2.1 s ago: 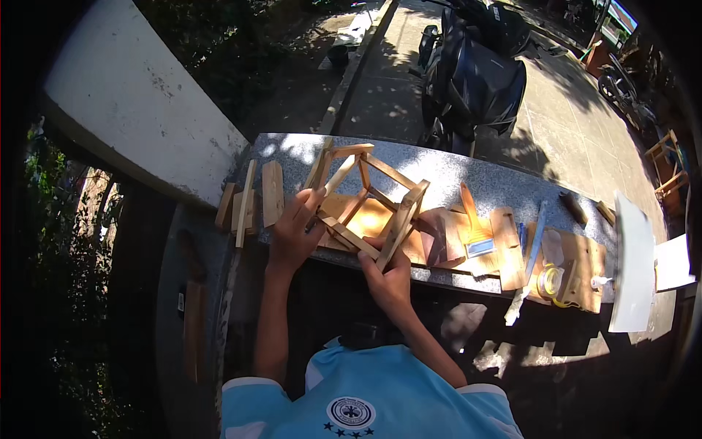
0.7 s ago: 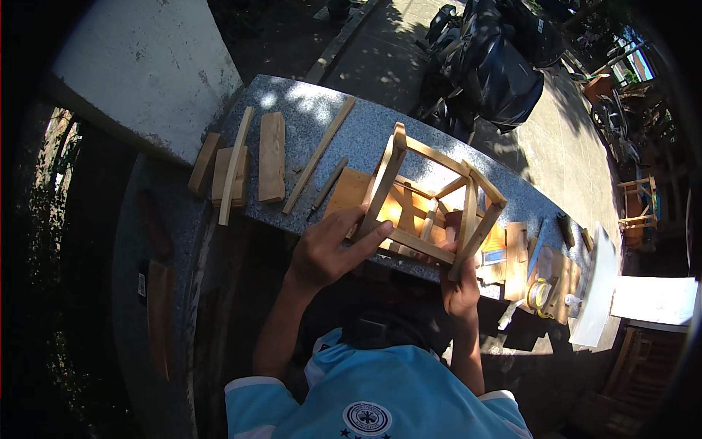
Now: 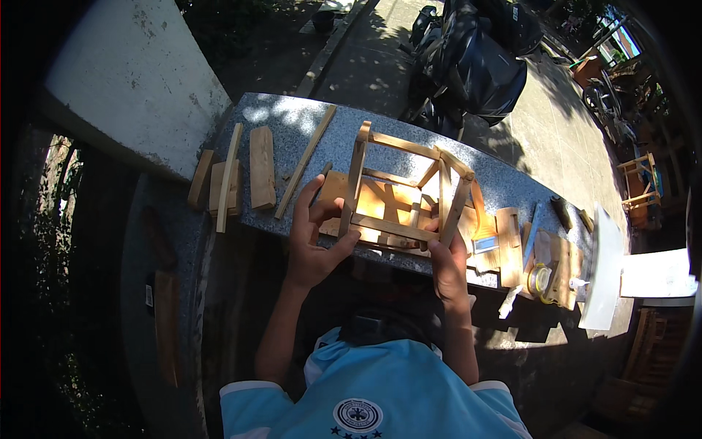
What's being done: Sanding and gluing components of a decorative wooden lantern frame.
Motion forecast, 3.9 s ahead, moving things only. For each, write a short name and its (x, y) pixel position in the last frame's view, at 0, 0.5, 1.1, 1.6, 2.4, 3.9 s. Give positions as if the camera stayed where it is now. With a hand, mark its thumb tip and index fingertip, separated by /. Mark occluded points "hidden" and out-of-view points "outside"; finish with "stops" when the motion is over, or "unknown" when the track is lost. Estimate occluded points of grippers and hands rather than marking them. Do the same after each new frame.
wooden lantern frame: (406, 189) (402, 192) (397, 192) (349, 136) (400, 122) (400, 122)
orange-handled paintbrush: (482, 219) (482, 219) (482, 219) (482, 219) (467, 211) (448, 211)
reddish-brown sandpaper sheet: (450, 230) (450, 230) (450, 230) (450, 230) (450, 230) (412, 249)
left hand: (356, 234)/(322, 178) (365, 222)/(351, 181) (353, 217)/(345, 190) (285, 149)/(282, 130) (341, 182)/(325, 163) (394, 226)/(387, 221)
right hand: (432, 240)/(430, 227) (433, 226)/(451, 198) (464, 237)/(467, 218) (448, 230)/(473, 204) (470, 229)/(480, 216) (445, 212)/(451, 205)

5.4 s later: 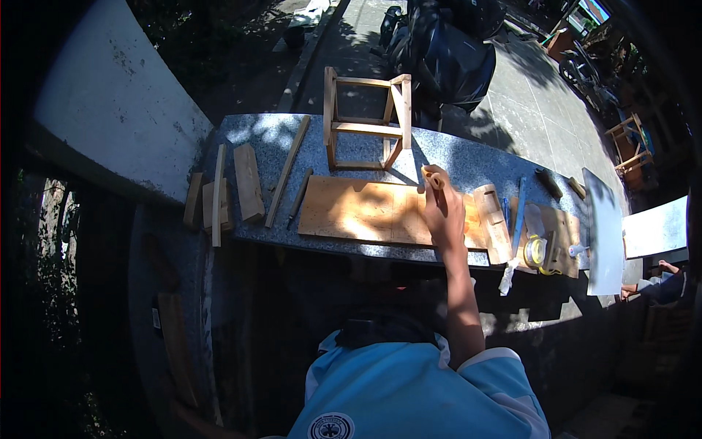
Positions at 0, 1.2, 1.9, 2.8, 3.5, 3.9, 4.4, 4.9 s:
orange-handled paintbrush: (435, 187) (461, 219) (453, 215) (412, 215) (394, 207) (334, 172) (336, 178) (416, 212)
wide flat wooden board: (393, 213) (386, 213) (408, 219) (413, 222) stops
long thin wooden strip: (287, 170) (287, 170) (287, 170) (287, 170) (275, 153) (222, 174) (217, 189) (248, 160)
left hand: (174, 378)/(170, 380) (297, 227)/(293, 219) (317, 249)/(315, 235) (300, 198)/(290, 194) (279, 158)/(269, 161) (230, 183)/(222, 183) (229, 197)/(222, 194) (261, 181)/(243, 182)
right hand: (430, 186)/(429, 170) (448, 219)/(447, 207) (439, 216)/(440, 204) (402, 220)/(405, 207) (380, 212)/(380, 199) (316, 183)/(320, 180) (320, 194)/(321, 184) (407, 200)/(403, 185)

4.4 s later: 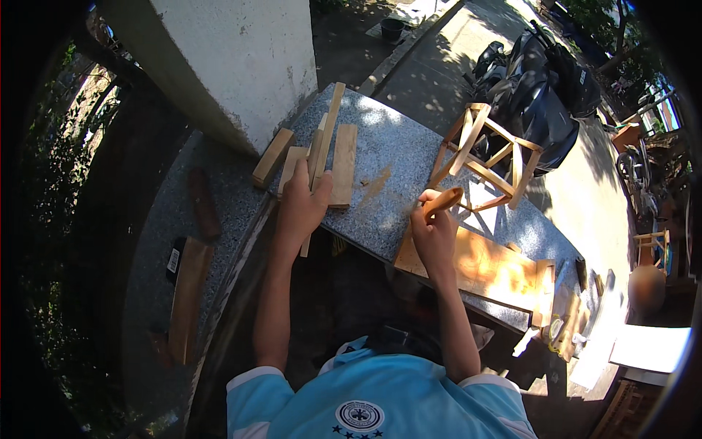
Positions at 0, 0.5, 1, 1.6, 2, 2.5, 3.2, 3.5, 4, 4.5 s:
orange-handled paintbrush: (439, 204) (492, 264) (458, 280) (512, 342) (570, 305) (582, 296) (530, 288) (510, 277) (416, 242) (395, 137)
small pale sandpaper piece: (561, 301) (561, 301) (561, 301) (561, 301) (561, 301) (566, 299) (501, 299) (482, 290) (377, 268) (318, 277)
long thin wooden strip: (321, 162) (357, 144) (368, 132) (317, 133) hidden hidden (336, 137) (333, 147) (328, 163) (328, 163)
left hand: (328, 176)/(317, 168) (357, 170)/(336, 162) (368, 143)/(353, 140) (312, 148)/(300, 133) (321, 162)/(312, 135) (313, 153)/(318, 140) (360, 174)/(356, 171) (352, 186)/(353, 181) (350, 274)/(376, 260) (314, 277)/(317, 261)
right hand: (421, 214)/(423, 203) (489, 251)/(491, 237) (454, 270)/(455, 255) (501, 338)/(497, 335) (567, 313)/(571, 313) (573, 301)/(574, 304) (523, 306)/(522, 289) (500, 292)/(502, 282) (397, 259)/(392, 254) (395, 138)/(390, 127)

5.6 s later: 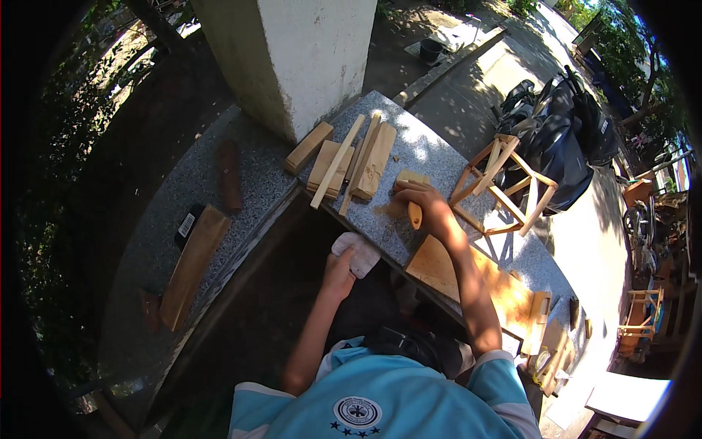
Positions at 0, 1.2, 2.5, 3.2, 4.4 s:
orange-handled paintbrush: (414, 200) (431, 212) (408, 220) (393, 236) (397, 246)
right hand: (404, 208)/(395, 199) (413, 211)/(411, 195) (410, 222)/(400, 204) (385, 244)/(373, 222) (383, 247)/(374, 225)

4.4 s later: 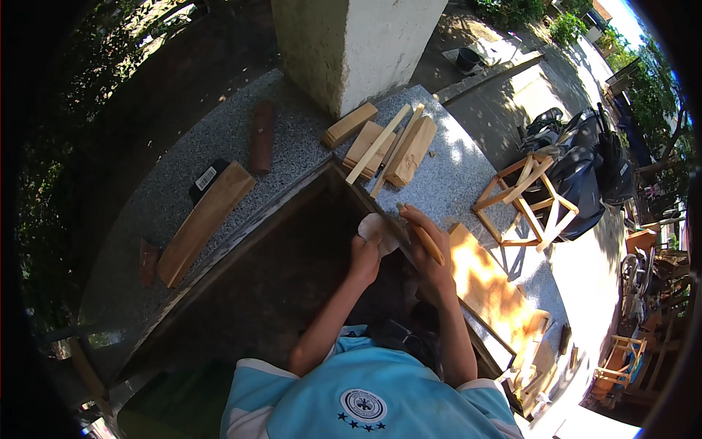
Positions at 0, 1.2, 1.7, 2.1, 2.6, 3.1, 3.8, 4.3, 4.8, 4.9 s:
orange-handled paintbrush: (423, 238) (409, 239) (410, 258) (414, 265) (527, 291) (523, 298) stops
small pale sandpaper piece: (378, 234) (377, 236) (371, 249) (375, 251) (394, 270) (449, 294) (462, 298) (473, 287) (480, 287) (483, 295)
left hand: (379, 231)/(384, 221) (378, 234)/(382, 224) (370, 248)/(375, 237) (379, 248)/(385, 237) (378, 241)/(405, 252) (450, 271)/(457, 279) (459, 275)/(462, 286) (494, 217)/(501, 172) (517, 205)/(518, 172) (512, 209)/(513, 174)
right hand: (409, 236)/(405, 213) (406, 238)/(399, 221) (399, 252)/(399, 237) (399, 259)/(402, 243) (515, 293)/(521, 294) (461, 325)/(496, 286) (473, 305)/(477, 294) (479, 301)/(487, 291) (486, 303)/(488, 297) (489, 310)/(491, 306)

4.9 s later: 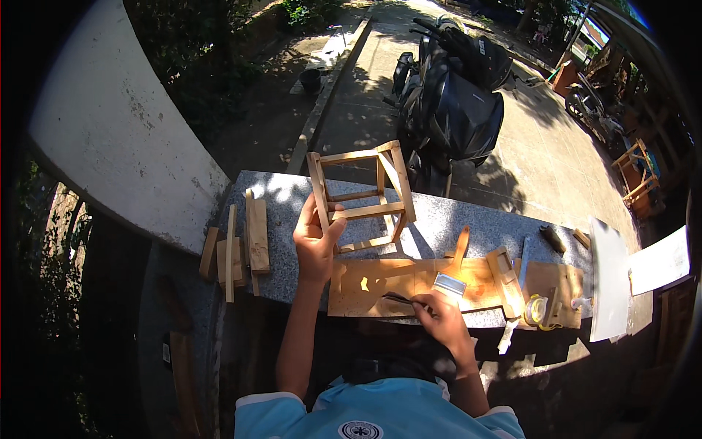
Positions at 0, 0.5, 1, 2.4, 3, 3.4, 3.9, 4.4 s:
wooden lantern frame: (361, 199) (393, 268) (398, 271) (398, 271) (397, 265) stops
small pale sandpaper piece: (399, 300) (444, 331) (426, 338) (425, 343) (399, 310) (396, 307) (401, 309) (413, 306)
left hand: (343, 223)/(324, 191) (376, 308)/(356, 279) (396, 366)/(380, 336) (391, 351)/(398, 347) (377, 339)/(342, 284) (373, 331)/(342, 277) (372, 336)/(370, 306) (386, 325)/(377, 306)
right hand: (417, 308)/(417, 302) (459, 340)/(461, 333) (438, 353)/(440, 344) (439, 346)/(441, 336) (428, 313)/(420, 302) (424, 311)/(419, 298) (429, 317)/(421, 300) (436, 310)/(434, 300)

